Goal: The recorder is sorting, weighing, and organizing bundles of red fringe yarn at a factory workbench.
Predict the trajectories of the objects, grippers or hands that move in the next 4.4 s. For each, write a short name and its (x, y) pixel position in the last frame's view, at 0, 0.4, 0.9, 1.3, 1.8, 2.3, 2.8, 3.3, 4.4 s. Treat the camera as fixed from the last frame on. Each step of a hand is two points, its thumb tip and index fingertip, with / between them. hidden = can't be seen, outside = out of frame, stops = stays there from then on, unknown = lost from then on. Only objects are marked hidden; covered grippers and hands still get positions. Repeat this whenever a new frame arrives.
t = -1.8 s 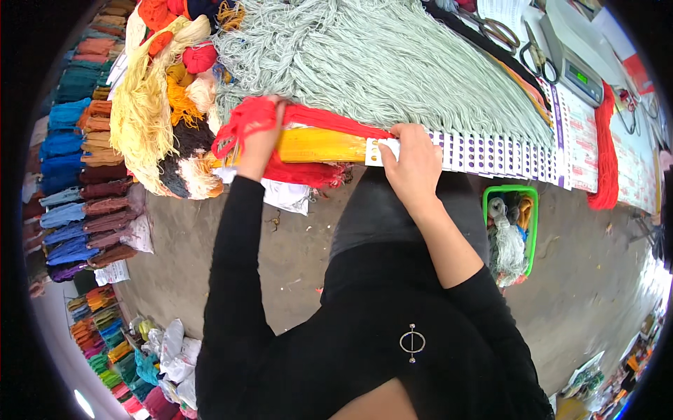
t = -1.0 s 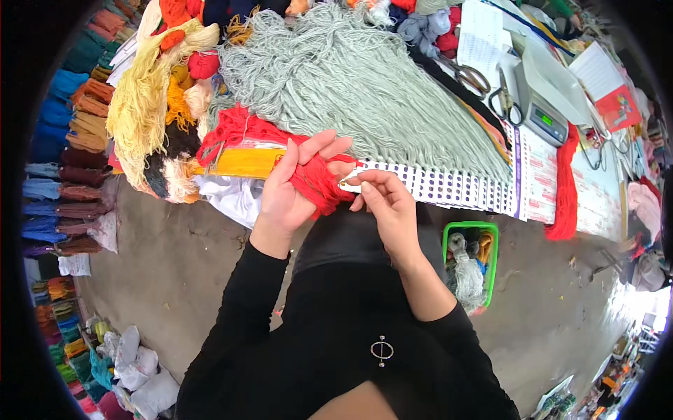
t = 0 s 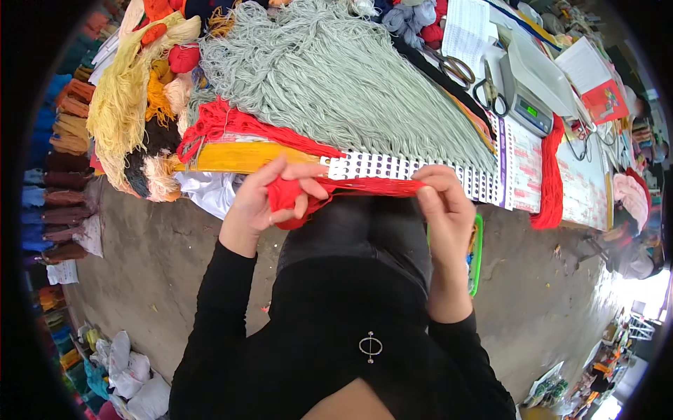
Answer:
red yarn bundle: (288, 197) (265, 180) (289, 197) (299, 190) (229, 185) (289, 183) (323, 197) (316, 198) (318, 147)
thin bunch of red yarn strands: (379, 187) (408, 195) (335, 204) (342, 212) (438, 231) (484, 249) (366, 159) (391, 195) (363, 157)
left hand: (274, 154)/(320, 169) (241, 145)/(287, 146) (268, 155)/(331, 169) (255, 147)/(324, 141) (143, 158)/(148, 148) (304, 141)/(326, 144) (360, 163)/(356, 162) (356, 158)/(360, 164) (351, 149)/(350, 155)
right hand: (419, 190)/(419, 185) (483, 198)/(477, 204) (349, 204)/(345, 207) (349, 223)/(346, 228) (548, 249)/(540, 252) (445, 200)/(449, 188) (371, 158)/(374, 161) (365, 158)/(366, 158) (359, 161)/(363, 152)

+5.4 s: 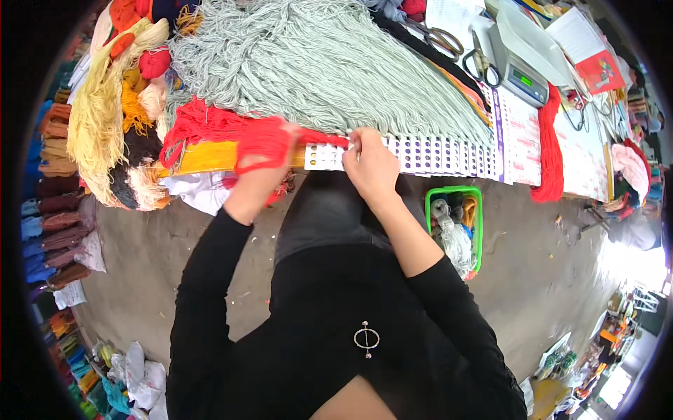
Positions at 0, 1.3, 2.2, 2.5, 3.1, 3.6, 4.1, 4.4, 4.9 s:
red yarn bundle: (263, 145) (216, 170) (306, 170) (300, 181) (305, 186) stops
thin bunch of red yarn strands: (316, 136) (272, 110) (262, 104) stops
left hand: (297, 132)/(295, 133) (209, 98)/(221, 92) (261, 123)/(313, 106) (255, 135)/(302, 113) (258, 135)/(307, 119) (258, 135)/(310, 119) (256, 142)/(319, 135) (255, 139)/(318, 133) (249, 144)/(311, 140)
right hand: (352, 149)/(359, 138) (345, 151)/(356, 141) (355, 169)/(354, 158) (332, 192)/(334, 177) (336, 195)/(342, 185) (349, 190)/(354, 184) (344, 197)/(346, 189) (349, 190)/(346, 186) (341, 194)/(339, 188)

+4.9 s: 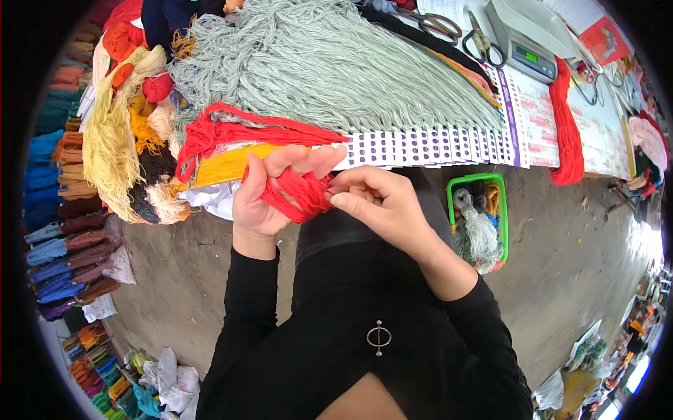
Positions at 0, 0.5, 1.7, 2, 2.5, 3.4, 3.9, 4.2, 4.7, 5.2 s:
red yarn bundle: (298, 194) (300, 197) (296, 189) (301, 186) (305, 183) (210, 195) (305, 179) (327, 177) (326, 186) (319, 181)
thin bunch of red yarn strands: hidden hidden hidden hidden (349, 188) (517, 184) (501, 212) (365, 139) (362, 137) (373, 137)
left hand: (243, 159)/(297, 148) (246, 159)/(308, 151) (236, 154)/(267, 134) (248, 150)/(295, 134) (248, 143)/(283, 122) (136, 206)/(135, 195) (303, 128)/(331, 129) (338, 132)/(354, 141) (353, 139)/(360, 142) (335, 133)/(341, 135)
right hand: (340, 196)/(339, 189) (352, 188)/(350, 195) (373, 173)/(368, 162) (331, 193)/(335, 183) (359, 180)/(353, 184) (620, 216)/(616, 208) (435, 152)/(437, 140) (370, 137)/(373, 138) (369, 141)/(371, 139) (371, 139)/(375, 129)

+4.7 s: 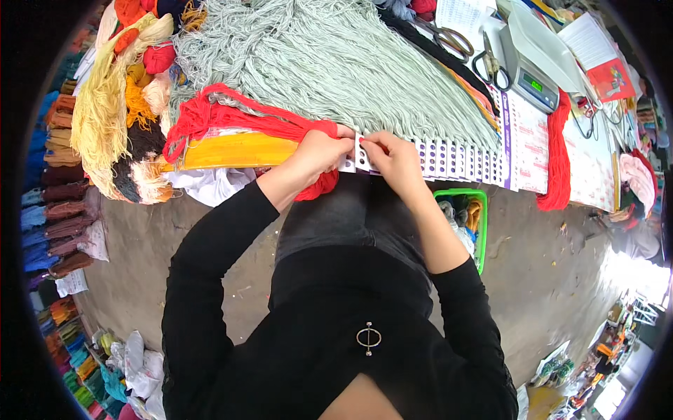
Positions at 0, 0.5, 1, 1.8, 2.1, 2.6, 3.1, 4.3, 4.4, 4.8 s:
red yarn bundle: (318, 185) (311, 179) (292, 164) (320, 183) (301, 139) (214, 168) (266, 136) (231, 162) (280, 156) (330, 176)
thin bunch of red yarn strands: (361, 141) (372, 142) (331, 118) (368, 150) (359, 141) (305, 131) (327, 132) (299, 114) (273, 105) (273, 105)
left hand: (352, 141)/(358, 145) (334, 132)/(340, 135) (289, 99)/(307, 96) (364, 158)/(370, 156) (335, 128)/(337, 135) (191, 100)/(196, 92) (306, 123)/(306, 115) (244, 94)/(251, 82) (261, 114)/(304, 110) (306, 112)/(370, 113)
right hand: (367, 145)/(369, 143) (369, 144)/(374, 134) (365, 143)/(371, 134) (375, 137)/(377, 126) (356, 146)/(360, 136) (369, 144)/(373, 139) (352, 151)/(367, 138) (355, 150)/(365, 140) (357, 157)/(362, 149) (354, 175)/(350, 175)

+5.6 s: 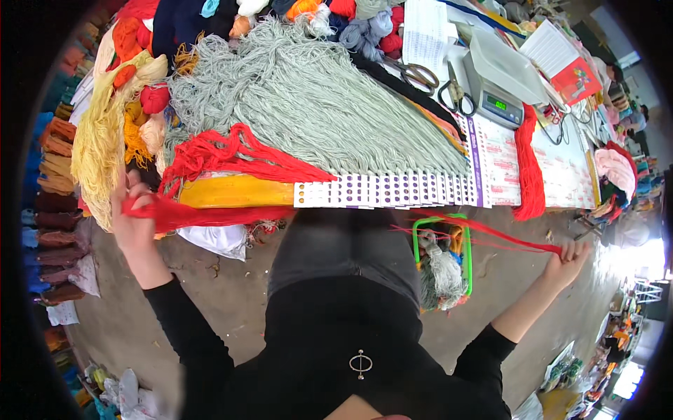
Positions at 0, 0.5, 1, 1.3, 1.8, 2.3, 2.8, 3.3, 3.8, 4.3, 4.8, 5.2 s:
red yarn bundle: (173, 213) (309, 214) (306, 219) (300, 223) (300, 219) (306, 225) (275, 210) (275, 193) (306, 176) (303, 175) (285, 180) (302, 180)
thin bunch of red yarn strands: (494, 233) (354, 180) (350, 177) (344, 179) (339, 178) (355, 190) (330, 181) (351, 184) (345, 180) (349, 179) (328, 176) (341, 177)
left hand: (117, 187)/(126, 165) (318, 170)/(336, 183) (344, 178)/(346, 182) (333, 177)/(332, 185) (327, 170)/(330, 178) (352, 194)/(358, 191) (266, 156)/(277, 164) (340, 176)/(333, 172) (337, 187)/(336, 188) (334, 187)/(329, 185) (322, 172)/(322, 159) (334, 181)/(337, 175)
right hand: (590, 249)/(585, 246) (357, 182)/(357, 183) (355, 180)/(356, 177) (349, 183)/(355, 175) (351, 179)/(358, 171) (362, 173)/(358, 170) (354, 186)/(349, 175) (363, 178)/(368, 175) (355, 180)/(360, 173) (363, 178)/(366, 173) (340, 188)/(352, 175) (346, 186)/(355, 173)

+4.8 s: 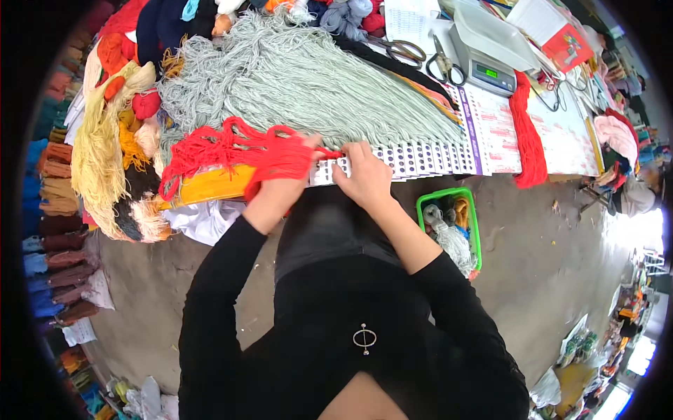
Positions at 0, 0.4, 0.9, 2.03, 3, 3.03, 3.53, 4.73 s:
red yarn bundle: (282, 162) (299, 161) (170, 184) (294, 178) (205, 196) (210, 186) (319, 192) (305, 197)
thin bunch of red yarn strands: (324, 153) (338, 154) (240, 128) (244, 130) hidden hidden hidden hidden
thin bunch of red yarn strands: hidden hidden hidden hidden (471, 209) (472, 210) (359, 156) (354, 157)
left hand: (317, 150)/(317, 138) (331, 159)/(333, 154) (165, 110)/(161, 106) (261, 136)/(309, 131) (161, 152)/(179, 129) (189, 146)/(211, 128) (343, 149)/(351, 159) (328, 145)/(332, 152)
right hand: (338, 166)/(349, 152) (343, 163)/(352, 150) (343, 165)/(351, 153) (322, 183)/(315, 177) (574, 195)/(567, 189) (557, 184)/(549, 178) (364, 155)/(364, 156) (354, 157)/(362, 151)

